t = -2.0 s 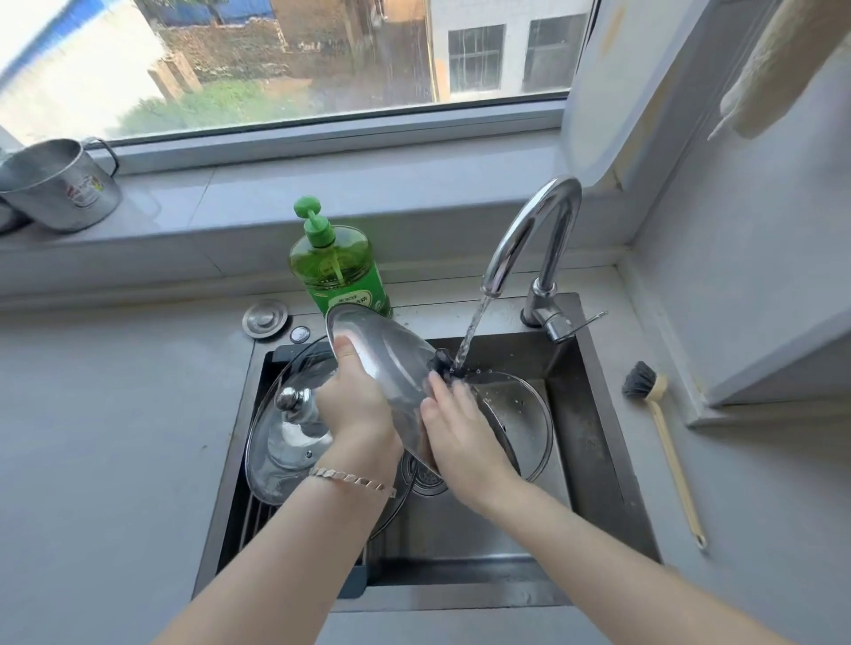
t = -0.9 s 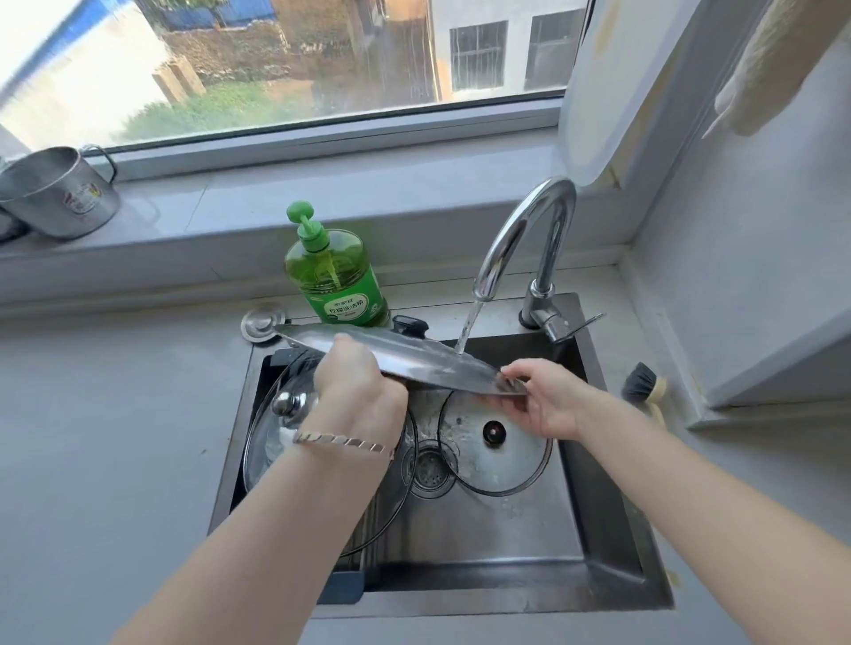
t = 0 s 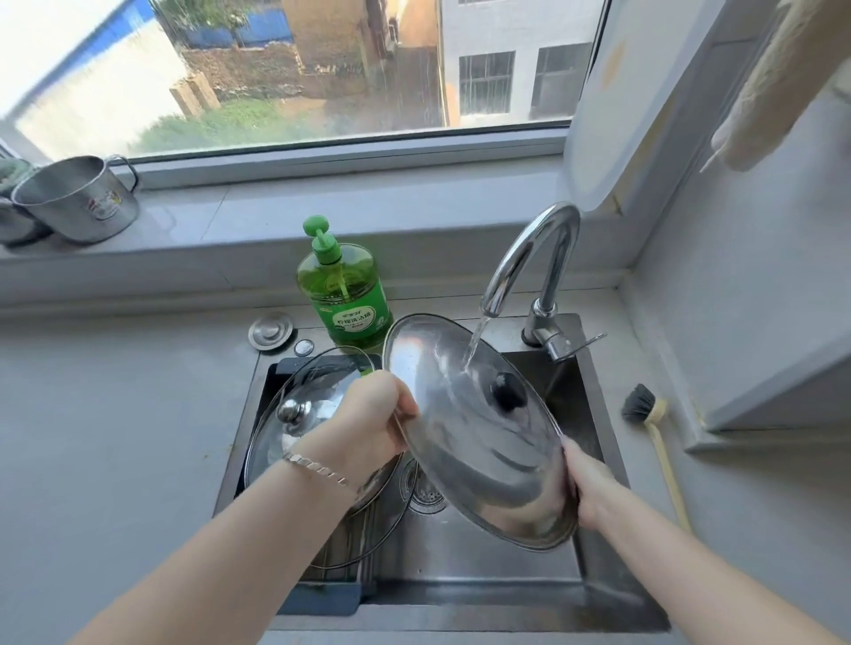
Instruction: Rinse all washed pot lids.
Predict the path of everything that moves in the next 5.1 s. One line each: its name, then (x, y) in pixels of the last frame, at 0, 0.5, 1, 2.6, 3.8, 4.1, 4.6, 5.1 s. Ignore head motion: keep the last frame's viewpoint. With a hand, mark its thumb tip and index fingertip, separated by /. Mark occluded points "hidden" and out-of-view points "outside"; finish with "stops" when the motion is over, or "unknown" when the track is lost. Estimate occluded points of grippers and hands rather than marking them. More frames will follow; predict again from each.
large steel lid with black knob: (481, 428) (485, 414) (537, 435) (407, 437) (279, 436) (301, 447) (298, 448) (260, 448)
left hand: (406, 416)/(405, 400) (362, 409)/(376, 400) (451, 357)/(460, 371) (347, 283)/(363, 314) (229, 487)/(237, 472) (246, 489)/(247, 477) (248, 494)/(239, 473) (333, 450)/(307, 415)
right hand: (551, 433)/(543, 462) (585, 416)/(592, 438) (590, 419)/(572, 416) (396, 409)/(385, 394) (312, 385)/(311, 379) (356, 424)/(369, 414) (355, 449)/(385, 414) (437, 486)/(435, 468)

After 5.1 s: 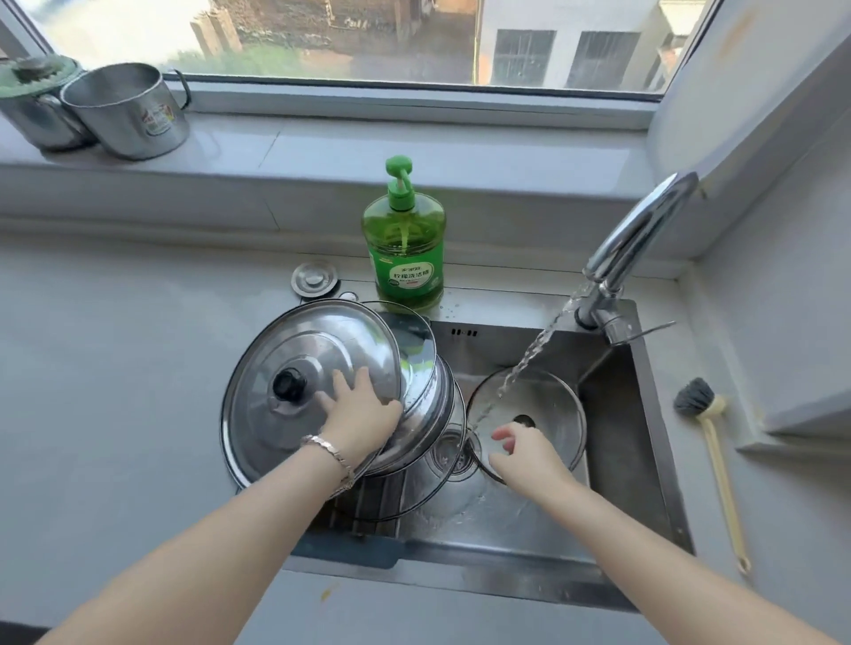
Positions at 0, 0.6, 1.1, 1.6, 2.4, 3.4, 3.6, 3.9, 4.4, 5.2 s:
small glass lid with black knob: (527, 423) (527, 423) (550, 429) (648, 426) (540, 387) (574, 397) (555, 374) (524, 366) (602, 442) (560, 361)
left hand: (390, 403)/(361, 365) (494, 405)/(499, 411) (488, 413)/(497, 415) (491, 413)/(496, 419) (459, 330)/(472, 321) (504, 334)/(517, 326) (480, 320)/(490, 315) (465, 311)/(472, 305) (533, 406)/(541, 422) (511, 305)/(539, 307)
right hand: (493, 452)/(488, 434) (561, 461)/(577, 470) (577, 420)/(582, 423) (720, 381)/(713, 376) (508, 417)/(494, 351) (506, 333)/(516, 292) (485, 398)/(460, 352) (578, 490)/(555, 461) (646, 441)/(667, 428) (522, 343)/(504, 295)

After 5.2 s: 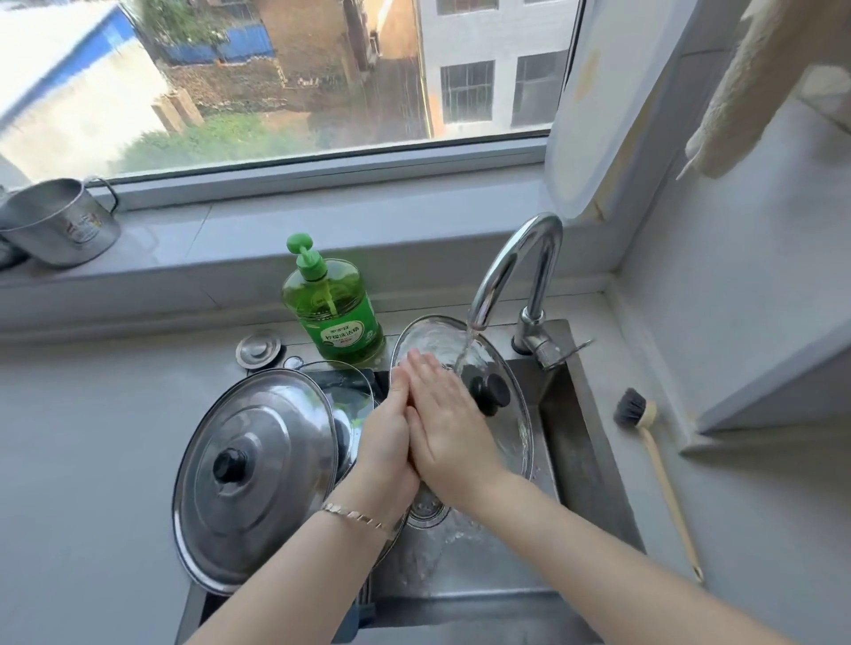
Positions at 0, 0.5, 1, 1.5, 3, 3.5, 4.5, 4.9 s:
small glass lid with black knob: (468, 406) (460, 424) (463, 424) (438, 394) (440, 430) (462, 415) (503, 486) (512, 473)
left hand: (404, 364)/(438, 358) (399, 355)/(440, 379) (395, 368)/(435, 389) (358, 367)/(401, 370) (407, 362)/(430, 387) (469, 352)/(471, 377) (427, 427)/(448, 460) (413, 513)/(416, 516)
right hand: (408, 404)/(400, 354) (421, 345)/(431, 309) (471, 327)/(459, 317) (397, 439)/(386, 402) (495, 396)/(484, 411) (565, 356)/(567, 345) (525, 460)/(530, 463) (532, 444)/(550, 451)

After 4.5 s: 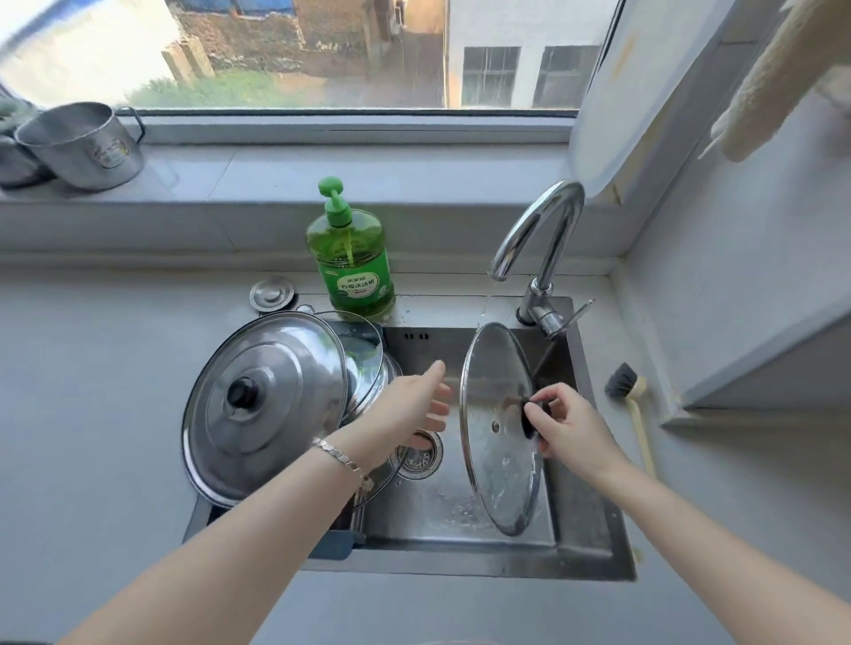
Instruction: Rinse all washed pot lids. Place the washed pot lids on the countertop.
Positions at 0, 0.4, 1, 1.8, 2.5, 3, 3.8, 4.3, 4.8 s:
large steel lid with black knob: (263, 404) (263, 404) (263, 404) (266, 405) (273, 366) (373, 365) (323, 395) outside outside
small glass lid with black knob: (503, 427) (515, 406) (509, 428) (455, 415) (438, 412) (506, 396) (489, 424) (285, 413) (65, 397)
left hand: (441, 363)/(456, 397) (418, 443)/(419, 448) (405, 446)/(406, 451) (272, 388)/(264, 363) (230, 335)/(236, 337) (355, 337)/(356, 355) (277, 353)/(282, 369) outside outside
right hand: (525, 405)/(530, 408) (536, 387)/(551, 394) (530, 411)/(543, 421) (468, 379)/(470, 389) (447, 381)/(449, 395) (527, 371)/(531, 394) (487, 396)/(510, 411) (178, 422)/(185, 403) outside

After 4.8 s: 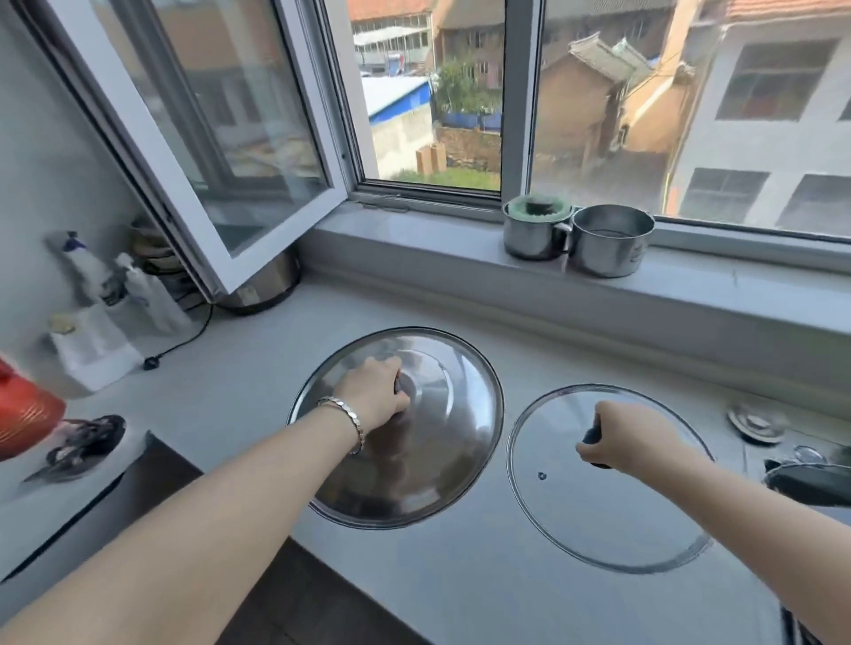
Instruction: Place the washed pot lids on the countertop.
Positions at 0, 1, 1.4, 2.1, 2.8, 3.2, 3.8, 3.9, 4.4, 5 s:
large steel lid with black knob: (396, 423) (329, 319) stops
small glass lid with black knob: (612, 475) (415, 351) (421, 355) (422, 343) stops
large glass lid with metal knob: (814, 485) (814, 485) (814, 485) (814, 485) (814, 485) outside outside outside outside outside
left hand: (401, 393)/(393, 375) (332, 308)/(354, 299) (333, 311)/(351, 300) (449, 343)/(451, 352) outside outside outside outside outside outside
right hand: (595, 445)/(606, 439) (399, 324)/(403, 317) (412, 327)/(416, 326) (491, 396)/(498, 405) outside outside outside outside outside outside

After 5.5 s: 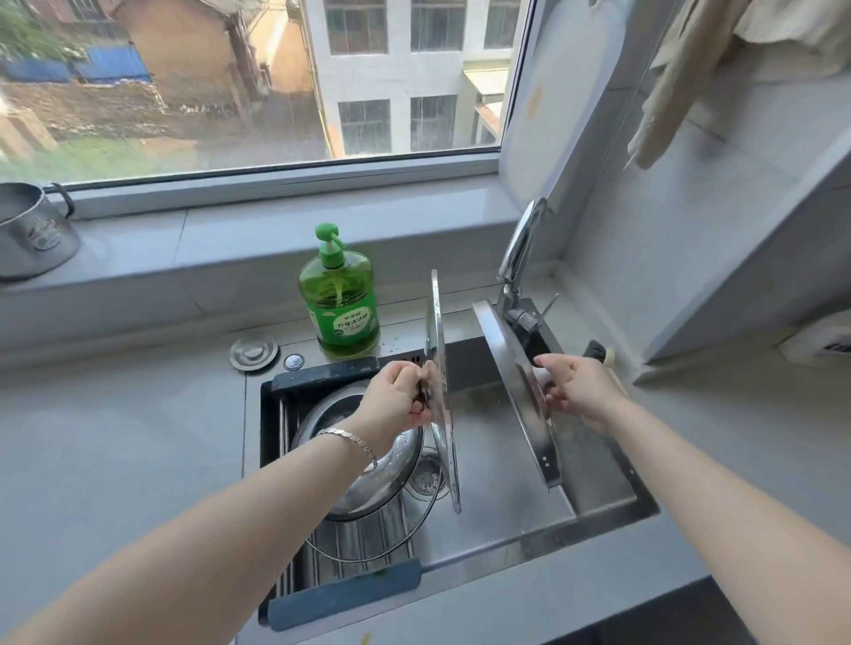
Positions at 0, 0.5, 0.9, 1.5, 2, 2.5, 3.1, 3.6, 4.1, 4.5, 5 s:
large glass lid with metal knob: (441, 390) (377, 386) (109, 475) outside outside outside hidden hidden hidden hidden hidden
steel lid with white knob: (517, 391) (482, 388) (305, 434) outside outside outside outside hidden hidden hidden hidden
domed steel lid with black knob: (356, 452) (356, 452) (356, 452) (356, 452) (356, 452) (356, 452) (356, 452) (351, 446) (360, 449) (329, 415) (253, 443)
left hand: (413, 376)/(426, 375) (347, 368)/(358, 374) (70, 445)/(68, 450) outside outside outside outside (330, 434)/(330, 399) (348, 436)/(349, 416) (288, 407)/(296, 393) (205, 442)/(212, 420)
right hand: (538, 359)/(527, 363) (498, 349)/(501, 377) (285, 389)/(302, 400) outside outside outside (72, 519)/(94, 520) (419, 461)/(415, 467) (453, 468)/(447, 473) (409, 442)/(413, 433) (350, 473)/(357, 465)

